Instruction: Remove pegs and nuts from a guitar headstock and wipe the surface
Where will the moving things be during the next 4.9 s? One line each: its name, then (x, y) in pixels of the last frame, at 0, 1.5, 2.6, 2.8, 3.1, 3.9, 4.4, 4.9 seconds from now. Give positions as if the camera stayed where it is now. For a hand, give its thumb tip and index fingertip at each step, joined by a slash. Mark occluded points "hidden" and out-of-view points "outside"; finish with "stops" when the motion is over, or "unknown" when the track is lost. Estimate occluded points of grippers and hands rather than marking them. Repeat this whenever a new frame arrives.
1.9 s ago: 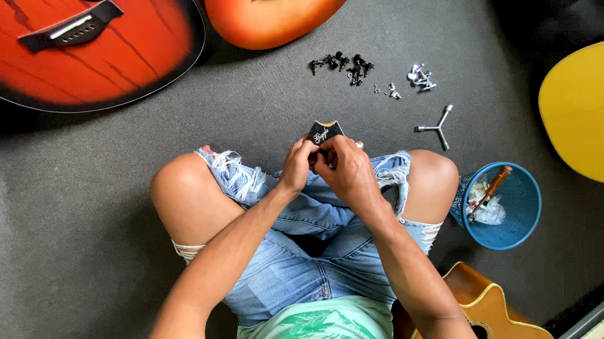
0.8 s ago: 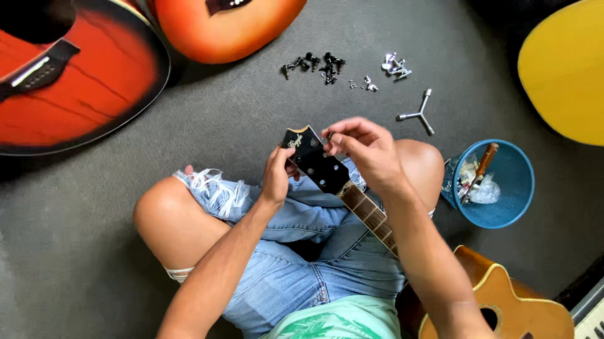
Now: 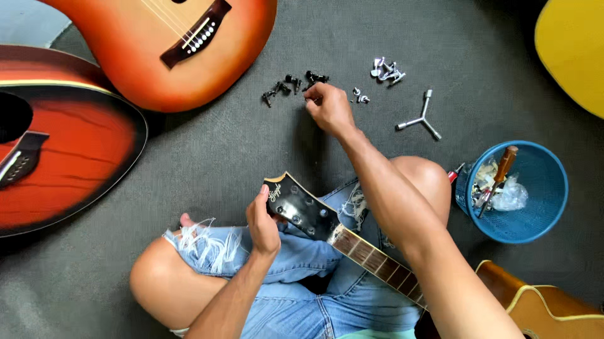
right hand: (309, 102)/(305, 96) (323, 91)/(312, 83) (324, 90)/(308, 79) (333, 84)/(320, 81) (308, 104)/(318, 88) (324, 88)/(318, 89) (320, 103)/(311, 100) (309, 107)/(306, 108)

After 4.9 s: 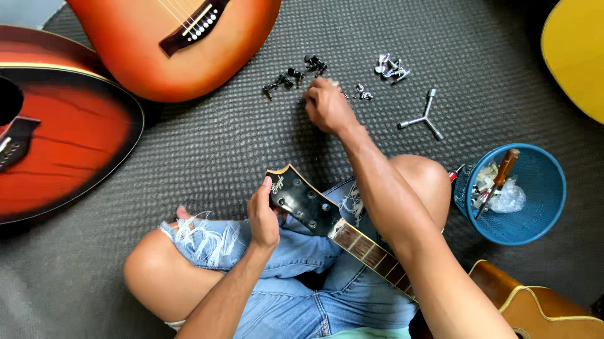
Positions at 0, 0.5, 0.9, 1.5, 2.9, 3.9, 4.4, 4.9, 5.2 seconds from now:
tan acoustic guitar with black headstock: (382, 262) (395, 278) (371, 298) (386, 286) (383, 297) (353, 290) (359, 274) (352, 284) (350, 288)
left hand: (269, 180)/(285, 195) (267, 178)/(286, 186) (261, 181)/(283, 202) (256, 196)/(275, 181) (195, 231)/(218, 236) (169, 237)/(206, 206) (187, 220)/(209, 198) (202, 216)/(213, 205) (206, 214)/(216, 203)
right hand: (311, 102)/(308, 104) (337, 111)/(324, 103) (306, 235)/(289, 216) (396, 306)/(425, 272) (426, 319)/(431, 307) (411, 295)/(427, 314) (413, 271)/(394, 277) (407, 278)/(394, 299) (398, 274)/(394, 301)

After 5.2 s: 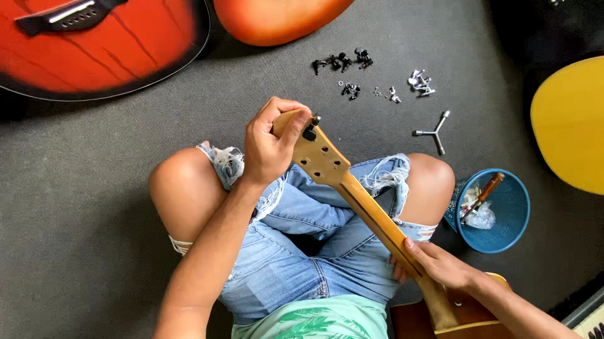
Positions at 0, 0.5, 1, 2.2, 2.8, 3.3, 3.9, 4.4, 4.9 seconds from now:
tan acoustic guitar with black headstock: (382, 229) (381, 236) (394, 251) (482, 291) (363, 202) (387, 227) (381, 221) (384, 225) (384, 227)
black tuning peg: (311, 130) (311, 130) (311, 130) (343, 101) (340, 98) (336, 96) (334, 93) (335, 100) (332, 102)
left hand: (305, 114)/(305, 114) (293, 120)/(293, 120) (290, 120)/(302, 117) (306, 96)/(307, 121) stops
right hand: (407, 240)/(393, 267) (395, 247)/(409, 252) (350, 183)/(347, 168) (314, 116)/(328, 113) (316, 112)/(331, 108) (320, 113)/(327, 98) (322, 111)/(325, 94) (327, 113)/(330, 103) (324, 112)/(320, 107)

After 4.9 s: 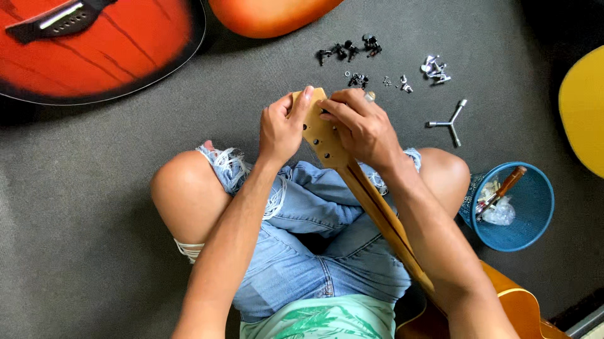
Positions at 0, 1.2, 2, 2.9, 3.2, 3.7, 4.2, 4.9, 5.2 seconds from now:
tan acoustic guitar with black headstock: (392, 233) (394, 233) (393, 236) (392, 234) (396, 241) (401, 247) (384, 234) (388, 230) (406, 245)
black tuning peg: (326, 112) (330, 110) (333, 107) (341, 110) (348, 109) (334, 93) (320, 59) stops
left hand: (307, 90)/(310, 119) (306, 94)/(312, 117) (305, 93)/(311, 116) (299, 102)/(306, 115) (286, 115)/(295, 126) (269, 133)/(278, 142) (269, 135)/(278, 148) (270, 133)/(280, 147) (278, 126)/(285, 139)
right hand: (326, 111)/(322, 106) (323, 117)/(331, 101) (327, 115)/(336, 104) (354, 116)/(344, 106) (364, 113)/(350, 108) (344, 98)/(338, 96) (322, 68)/(321, 67) (331, 68)/(335, 67) (356, 101)/(355, 96)

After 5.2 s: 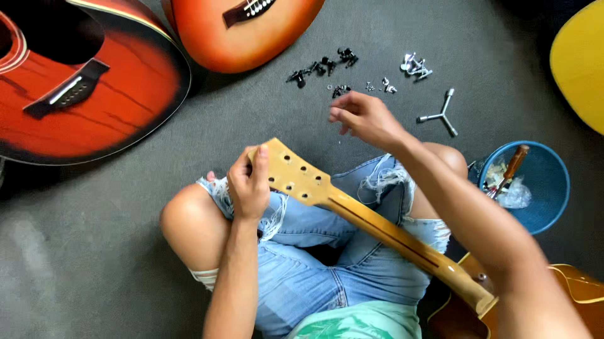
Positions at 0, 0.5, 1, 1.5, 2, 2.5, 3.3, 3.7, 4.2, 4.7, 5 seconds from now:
tan acoustic guitar with black headstock: (401, 243) (384, 222) (440, 255) (447, 259) (408, 240) (408, 235) (407, 233) (399, 233) stops
left hand: (260, 150)/(270, 160) (273, 139)/(281, 148) (306, 164)/(293, 127) (362, 221)/(366, 187) (303, 152)/(293, 117) (310, 151)/(303, 121) (317, 151)/(304, 119) (338, 172)/(320, 134) (330, 183)/(323, 139) (332, 183)/(325, 139) (335, 183)/(326, 138)
right hand: (333, 113)/(332, 108) (365, 224)/(360, 195) (365, 222)/(367, 195) (372, 224)/(375, 199) (413, 248)/(420, 225) (407, 240)/(408, 222) stops

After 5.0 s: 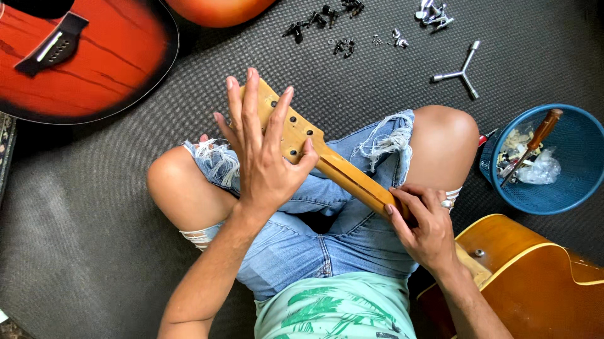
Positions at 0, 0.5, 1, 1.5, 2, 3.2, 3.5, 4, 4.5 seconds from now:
tan acoustic guitar with black headstock: (385, 202) (384, 202) (384, 202) (385, 204) (391, 217) (416, 211) (429, 211) (413, 209) (401, 215)
left hand: (308, 144)/(292, 91) (319, 143)/(275, 86) (270, 116)/(210, 76) (263, 136)/(206, 89) (230, 105)/(240, 88) (235, 98)/(272, 103) (261, 108)/(282, 87) (256, 96)/(266, 66) (294, 110)/(258, 71)
right hand: (390, 206)/(392, 188) (390, 207)/(392, 189) (390, 206)/(392, 190) (394, 215)/(402, 189) (405, 239)/(425, 223) (446, 246)/(450, 257) (476, 256)/(491, 251) (452, 245)/(467, 245) (419, 245)/(432, 228)

